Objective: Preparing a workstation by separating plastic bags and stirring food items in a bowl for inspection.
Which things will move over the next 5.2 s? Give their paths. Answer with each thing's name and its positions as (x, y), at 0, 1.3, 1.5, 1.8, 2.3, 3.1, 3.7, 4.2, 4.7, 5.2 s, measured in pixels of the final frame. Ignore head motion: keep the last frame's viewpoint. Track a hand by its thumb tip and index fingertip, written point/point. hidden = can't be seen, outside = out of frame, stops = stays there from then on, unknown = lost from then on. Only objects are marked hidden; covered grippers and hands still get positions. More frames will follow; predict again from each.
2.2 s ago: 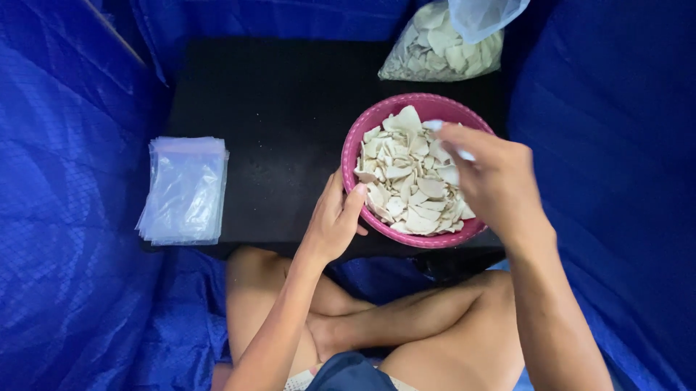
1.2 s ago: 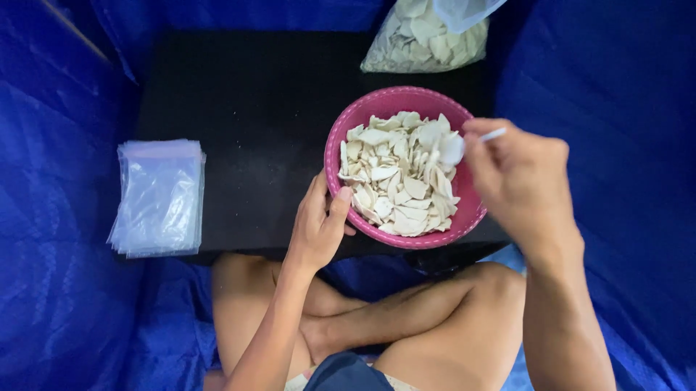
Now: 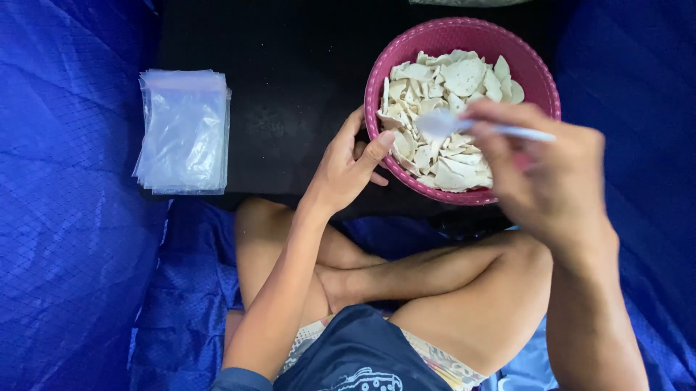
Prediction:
white plastic spoon: (478, 128) (556, 89) (529, 97) (533, 117) (531, 146) (445, 78) (521, 71) (518, 112) (509, 97) (509, 90)
left hand: (391, 138)/(379, 103) (380, 143)/(377, 109) (379, 142)/(375, 110) (380, 142)/(376, 109) (382, 140)/(377, 109) (377, 140)/(371, 110) (376, 139)/(374, 109) (367, 136)/(353, 93) (369, 139)/(361, 94) (369, 140)/(362, 95)
right hand: (480, 129)/(472, 106) (563, 96)/(555, 75) (535, 106)/(525, 87) (537, 129)/(528, 100) (537, 165)/(523, 129) (447, 101)/(434, 75) (533, 79)/(517, 60) (524, 121)/(511, 104) (511, 104)/(492, 95) (512, 89)/(495, 80)

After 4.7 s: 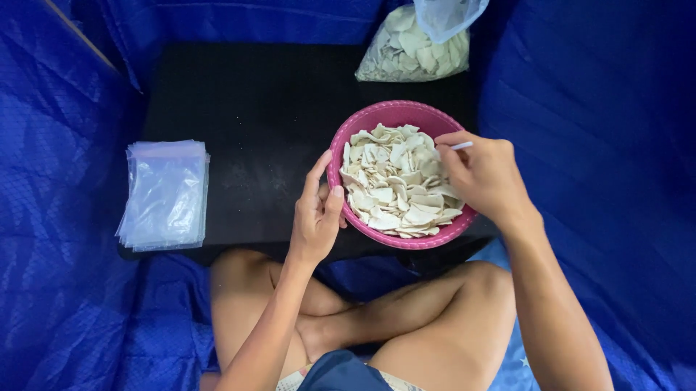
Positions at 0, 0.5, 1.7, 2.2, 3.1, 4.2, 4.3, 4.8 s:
white plastic spoon: (450, 149) (448, 144) (459, 150) (454, 111) (454, 183) (484, 157) (502, 147) (481, 160)
right hand: (453, 154)/(437, 148) (451, 143)/(437, 137) (455, 161)/(444, 154) (460, 107)/(455, 95) (451, 188)/(447, 185) (490, 151)/(488, 149) (511, 145)/(513, 131) (483, 165)/(476, 148)

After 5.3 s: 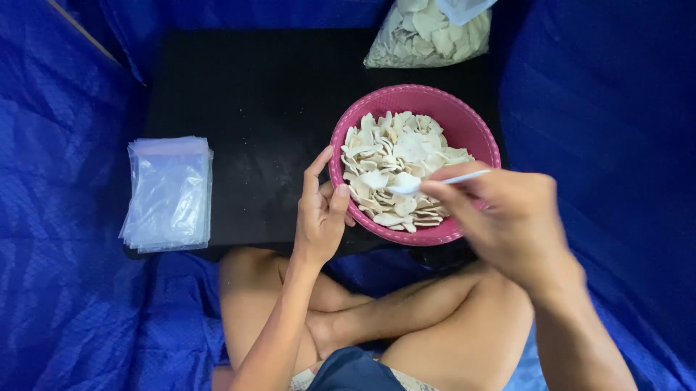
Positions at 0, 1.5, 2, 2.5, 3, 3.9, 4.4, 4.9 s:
white plastic spoon: (433, 182) (432, 188) (374, 153) (494, 127) (457, 134) (424, 175) (408, 158) (385, 189)
right hand: (431, 192)/(435, 181) (453, 209)/(427, 183) (390, 164)/(368, 165) (496, 127)/(495, 111) (460, 132)/(455, 120) (431, 178)/(420, 161) (419, 178)/(400, 153) (420, 218)/(385, 199)

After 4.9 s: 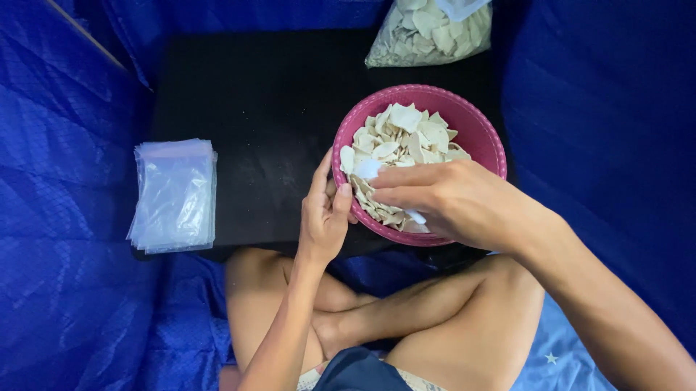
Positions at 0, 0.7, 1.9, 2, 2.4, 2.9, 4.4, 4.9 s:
white plastic spoon: (383, 187) (462, 159) (433, 165) stops
single clear zip bag: hidden hidden hidden hidden hidden hidden (226, 168) (212, 175)
left hand: (347, 187)/(334, 150) (351, 188)/(335, 146) (236, 224)/(216, 177) (184, 212)/(180, 167) (187, 209)/(134, 175) (187, 156)/(186, 135) (138, 158)/(111, 131) (166, 173)/(133, 139)
right hand: (419, 215)/(383, 198) (472, 179)/(455, 151) (232, 222)/(207, 194) (187, 255)/(165, 222) (190, 249)/(164, 208) (237, 169)/(199, 127) (233, 164)/(225, 152) (229, 172)/(228, 181)

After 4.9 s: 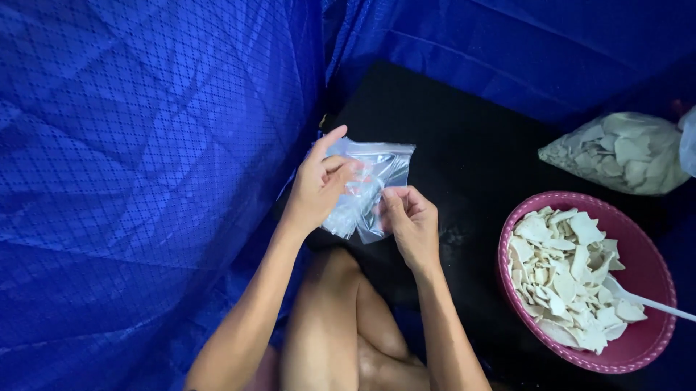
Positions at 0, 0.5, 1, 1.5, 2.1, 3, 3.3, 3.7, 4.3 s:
single clear zip bag: (377, 187) (363, 195) (345, 221) (345, 201) (321, 203) (301, 209) (292, 209) (375, 224) (417, 205)
left hand: (352, 168)/(341, 129) (350, 175)/(353, 180) (329, 223)/(335, 215) (303, 210)/(286, 169) (289, 199)/(260, 168) (334, 237)/(335, 234) (331, 237)/(334, 235) (332, 245)/(339, 233) (347, 208)/(319, 185)
right hand: (388, 191)/(381, 197) (374, 206)/(391, 170) (383, 185)/(384, 184) (383, 197)/(399, 178) (375, 212)/(391, 178) (332, 236)/(338, 214) (338, 229)/(343, 205) (387, 210)/(392, 198) (447, 204)/(453, 182)

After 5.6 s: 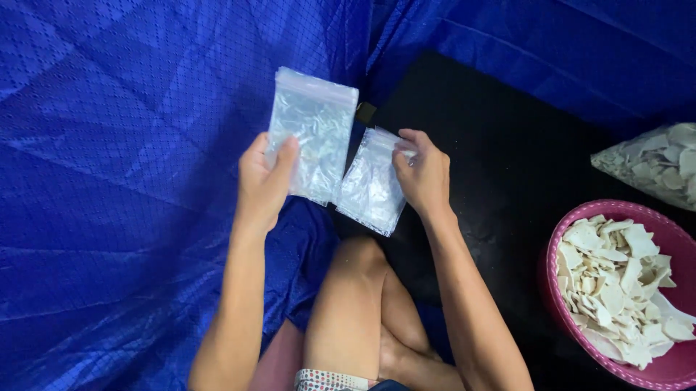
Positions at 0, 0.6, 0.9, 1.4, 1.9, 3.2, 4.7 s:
stack of clear zip bags: (311, 136) (377, 172) (377, 178) (373, 165) stops
single clear zip bag: hidden hidden hidden (374, 189) (369, 195) (358, 219) (349, 230)
left hand: (294, 140)/(297, 143) (364, 170)/(355, 160) (350, 170)/(360, 158) (351, 173)/(354, 159) (349, 170)/(345, 145) (361, 208)/(358, 181) (344, 225)/(345, 217)
right hand: (398, 155)/(401, 131) (404, 166)/(428, 135) (405, 160)/(408, 150) (412, 156)/(412, 155) (347, 203)/(363, 178) (380, 206)/(364, 189) (373, 224)/(368, 218)

